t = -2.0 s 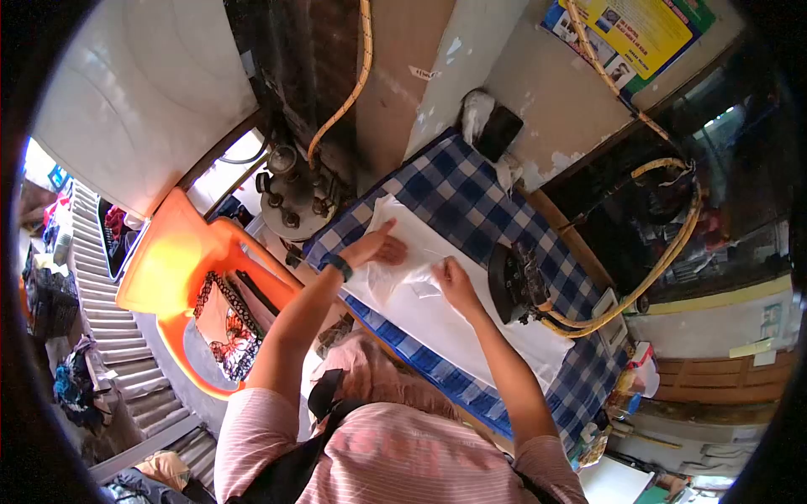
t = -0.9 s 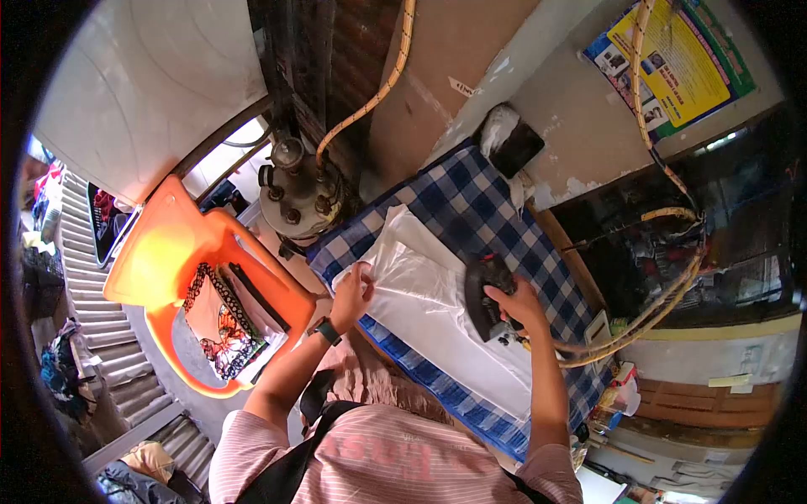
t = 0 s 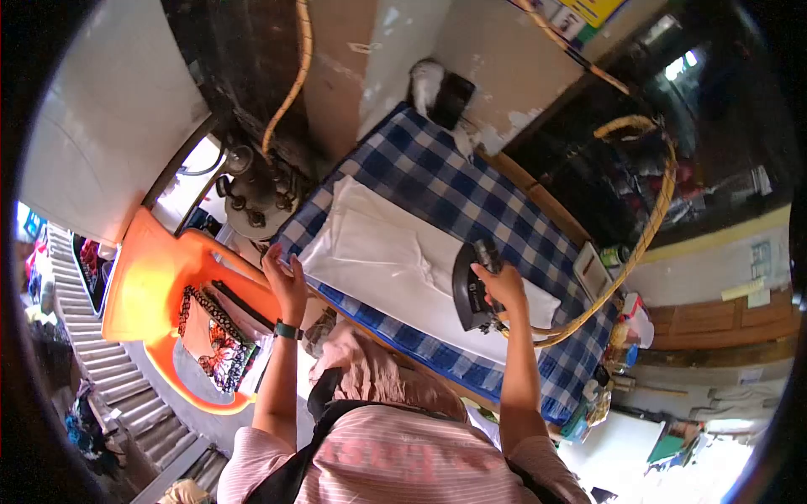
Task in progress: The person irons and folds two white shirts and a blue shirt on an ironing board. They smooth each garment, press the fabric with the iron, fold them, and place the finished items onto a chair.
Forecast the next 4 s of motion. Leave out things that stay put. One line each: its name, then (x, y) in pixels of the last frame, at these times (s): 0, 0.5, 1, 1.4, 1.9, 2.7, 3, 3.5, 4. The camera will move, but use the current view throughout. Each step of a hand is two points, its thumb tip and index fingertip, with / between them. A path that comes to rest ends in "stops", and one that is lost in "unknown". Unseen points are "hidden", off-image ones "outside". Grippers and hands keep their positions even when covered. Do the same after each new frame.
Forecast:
white T-shirt with blue logo: (416, 271) (416, 271) (434, 281) (411, 263) (384, 259) (482, 329) (480, 331) (457, 324) (461, 333)
black steam iron with hose: (477, 286) (570, 339) (578, 340) (578, 340) (578, 340) (578, 340) (571, 336) (512, 327) (467, 279)
left hand: (293, 255)/(279, 243) (362, 281)/(353, 261) (444, 282)/(441, 250) (424, 261)/(424, 231) (329, 212)/(338, 212) (467, 286)/(474, 261) (437, 277)/(429, 264) (398, 330)/(388, 332) (391, 334)/(389, 334)
right hand: (475, 262)/(486, 277) (585, 321)/(585, 333) (535, 327)/(540, 327) (495, 268)/(524, 255) (449, 275)/(458, 274) (590, 352)/(604, 328) (585, 340)/(584, 318) (523, 330)/(521, 306) (469, 276)/(477, 257)

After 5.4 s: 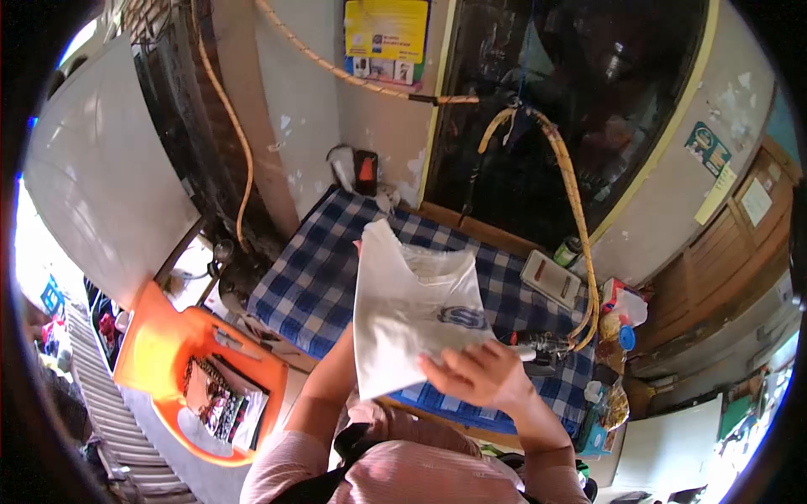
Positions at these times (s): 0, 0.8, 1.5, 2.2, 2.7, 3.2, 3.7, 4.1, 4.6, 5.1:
white T-shirt with blue logo: (416, 309) (426, 343) (426, 340) (419, 334) (421, 348) (420, 344) (411, 342) (237, 386) (162, 378) (199, 383)
black steam iron with hose: (540, 352) (522, 338) (479, 373) (451, 287) (392, 298) (487, 324) (538, 346) stops
left hand: (360, 250)/(402, 243) (424, 302)/(425, 296) (455, 274)/(457, 275) (385, 265)/(380, 269) (384, 389)/(375, 391) (387, 400)/(384, 397) (373, 383)/(385, 383) (208, 397)/(225, 389) (171, 414)/(166, 402) (238, 450)/(244, 460)
right hand: (446, 365)/(433, 356) (522, 327)/(532, 323) (483, 364)/(493, 367) (453, 272)/(463, 280) (386, 287)/(398, 282) (484, 310)/(492, 314) (460, 358)/(468, 359) (239, 330)/(244, 313) (181, 365)/(184, 366) (348, 432)/(349, 432)

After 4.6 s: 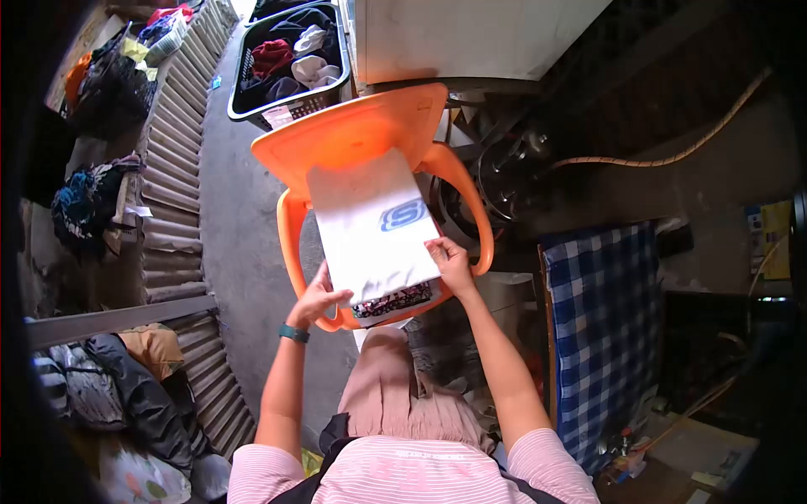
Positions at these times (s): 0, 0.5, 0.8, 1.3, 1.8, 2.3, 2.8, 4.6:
white T-shirt with blue logo: (372, 227) (404, 252) stops
black steam iron with hose: (614, 447) (614, 447) (614, 447) (614, 447) (614, 447) (614, 447) (614, 447) (614, 431)
blue shirt with navy sleeves: outside outside outside outside outside (634, 481) (666, 407) (615, 326)
left hand: (351, 288)/(342, 252) (351, 321)/(351, 336) (413, 349)/(406, 348) (521, 428)/(521, 420) (538, 468)/(539, 461) (665, 456)/(649, 471) (699, 373)/(695, 377) (595, 267)/(596, 262)
right hand: (428, 243)/(426, 242) (483, 390)/(480, 388) (512, 434)/(515, 431) outside outside (612, 496)/(615, 498) (668, 438)/(671, 436) (627, 435)/(643, 429)

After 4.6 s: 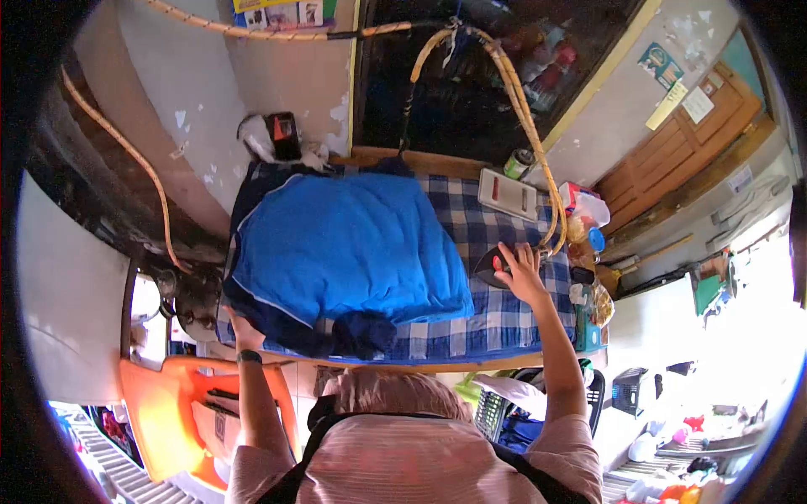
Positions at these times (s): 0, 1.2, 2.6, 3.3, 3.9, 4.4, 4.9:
black steam iron with hose: (501, 267) (519, 258) stops
blue shirt with navy sleeves: (343, 252) (346, 268) (417, 171) (374, 212) (364, 259) stops
left hand: (237, 298)/(243, 285) (254, 343)/(255, 351) (188, 63)/(204, 67) (179, 223)/(177, 228) (270, 366)/(260, 356) (243, 289)/(239, 288) (229, 258)/(226, 263)
right hand: (501, 268)/(502, 240) (488, 296)/(492, 298) (612, 127)/(595, 127) (555, 247)/(557, 235) (496, 316)/(497, 313) stops

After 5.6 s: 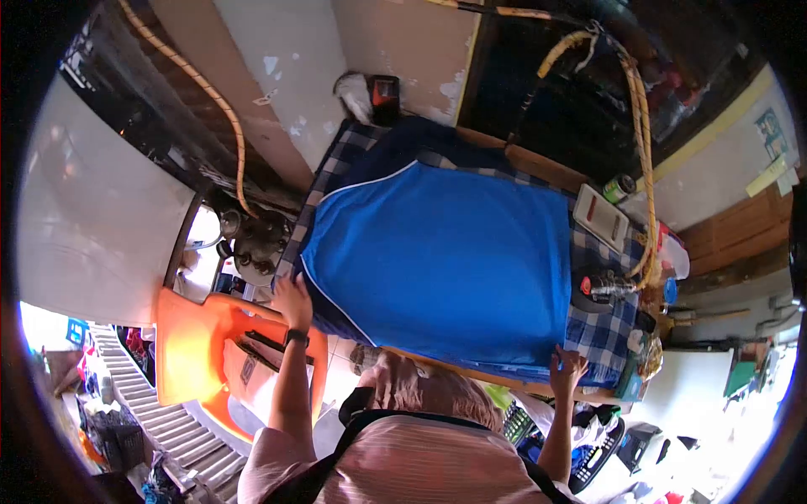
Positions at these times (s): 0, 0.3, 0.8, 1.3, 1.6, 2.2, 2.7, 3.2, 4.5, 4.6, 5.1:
black steam iron with hose: (598, 289) (598, 289) (598, 289) (598, 289) (598, 289) (593, 286) (589, 263) (465, 216) (452, 318) (436, 332) (588, 308)
left hand: (299, 270)/(290, 267) (328, 196)/(315, 191) (335, 171)/(328, 165) (352, 147)/(349, 144) (377, 170)/(376, 158) (455, 349)/(455, 339) (318, 447)/(333, 434) (318, 390)/(330, 384) outside outside (400, 480)/(445, 442)
right hand: (560, 352)/(560, 341) (575, 286)/(576, 273) (572, 208)/(575, 205) (574, 192)/(578, 193) (537, 223)/(549, 205) (607, 293)/(605, 264) (598, 243)/(603, 251) (461, 189)/(467, 198) (451, 317)/(463, 308) (430, 338)/(441, 321) (597, 296)/(599, 304)

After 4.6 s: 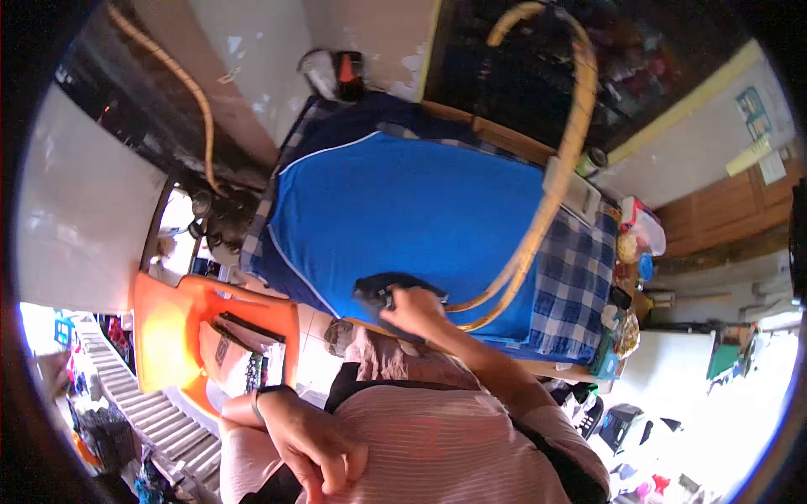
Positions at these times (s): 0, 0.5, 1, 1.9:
black steam iron with hose: (397, 302) (558, 281) (606, 293) (606, 293)
left hand: (310, 494)/(328, 494) (342, 447)/(394, 411) outside outside
right hand: (389, 307)/(401, 290) (566, 268)/(568, 277) (656, 474)/(655, 455) (639, 495)/(619, 494)

